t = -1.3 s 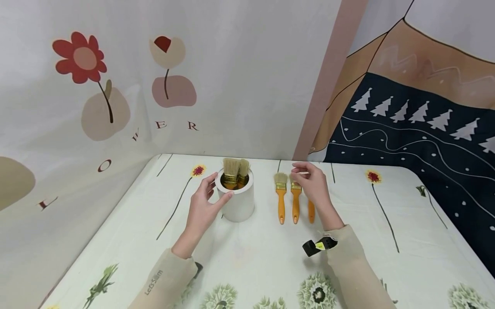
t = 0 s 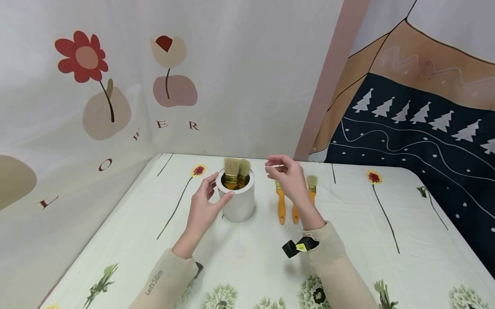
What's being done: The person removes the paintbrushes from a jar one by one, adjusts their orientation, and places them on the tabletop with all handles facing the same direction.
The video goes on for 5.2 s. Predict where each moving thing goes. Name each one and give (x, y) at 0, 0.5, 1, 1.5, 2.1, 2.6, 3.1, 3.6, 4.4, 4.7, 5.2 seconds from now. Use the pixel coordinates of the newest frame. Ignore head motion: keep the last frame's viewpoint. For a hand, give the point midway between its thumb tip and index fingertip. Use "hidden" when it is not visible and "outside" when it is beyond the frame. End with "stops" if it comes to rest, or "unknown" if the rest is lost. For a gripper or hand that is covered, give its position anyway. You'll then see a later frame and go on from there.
wide paintbrush with orange handle: (231, 176) (231, 176) (231, 176) (228, 177) (226, 176) (226, 176) (228, 176) (240, 168) (278, 147) (290, 150) (305, 155)
right hand: (261, 163) (241, 167) (232, 168) (228, 168) (224, 175) (222, 177) (226, 172) (239, 161) (284, 140) (296, 140) (312, 143)

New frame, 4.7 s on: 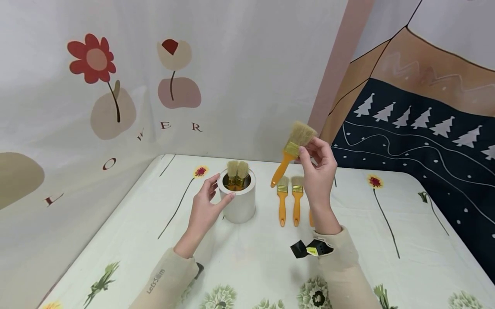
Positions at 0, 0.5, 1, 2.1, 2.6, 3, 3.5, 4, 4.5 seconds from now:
wide paintbrush with orange handle: (292, 152) (306, 157) (318, 168) (328, 196) stops
right hand: (297, 143) (313, 145) (324, 153) (329, 181) (328, 185) (327, 188) (327, 187) (326, 187) (325, 177)

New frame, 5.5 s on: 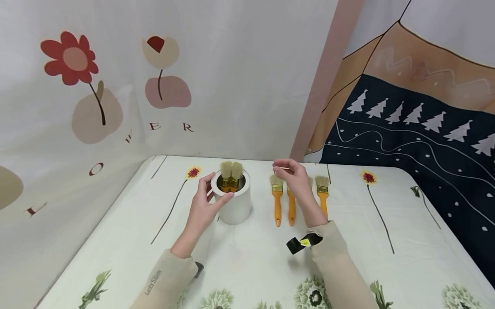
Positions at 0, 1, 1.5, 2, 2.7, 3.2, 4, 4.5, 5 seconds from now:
narrow paintbrush with orange handle: (235, 179) (235, 179) (234, 180) (234, 179) (236, 178) (238, 173) (255, 161) (270, 156) (287, 158)
right hand: (268, 165) (237, 164) (229, 168) (228, 169) (232, 163) (241, 155) (268, 138) (285, 134) (301, 134)

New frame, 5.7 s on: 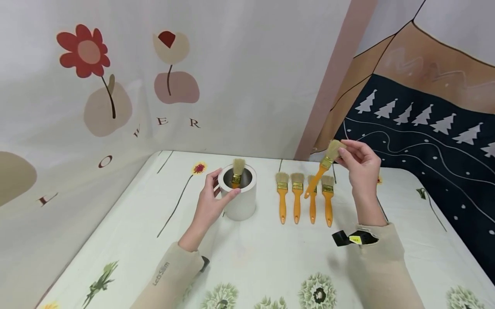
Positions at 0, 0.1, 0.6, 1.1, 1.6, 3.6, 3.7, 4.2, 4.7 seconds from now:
narrow paintbrush with orange handle: (323, 169) (327, 170) (344, 186) (346, 198) stops
right hand: (335, 145) (339, 147) (349, 160) (344, 175) (341, 180) (344, 169) (341, 166) (326, 164) (305, 162)

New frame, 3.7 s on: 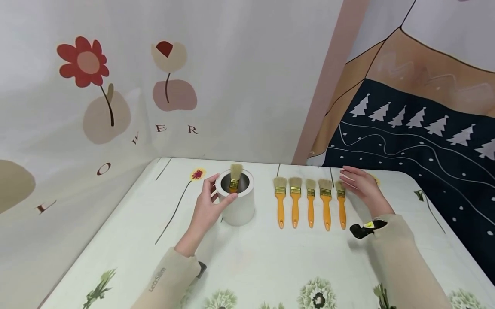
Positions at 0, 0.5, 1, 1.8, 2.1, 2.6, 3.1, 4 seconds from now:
narrow paintbrush with orange handle: (234, 181) (234, 181) (234, 181) (234, 181) (234, 181) (234, 181) (237, 179) (286, 159)
right hand: (338, 169) (323, 167) (302, 166) (262, 167) (251, 169) (236, 168) (235, 169) (300, 137)

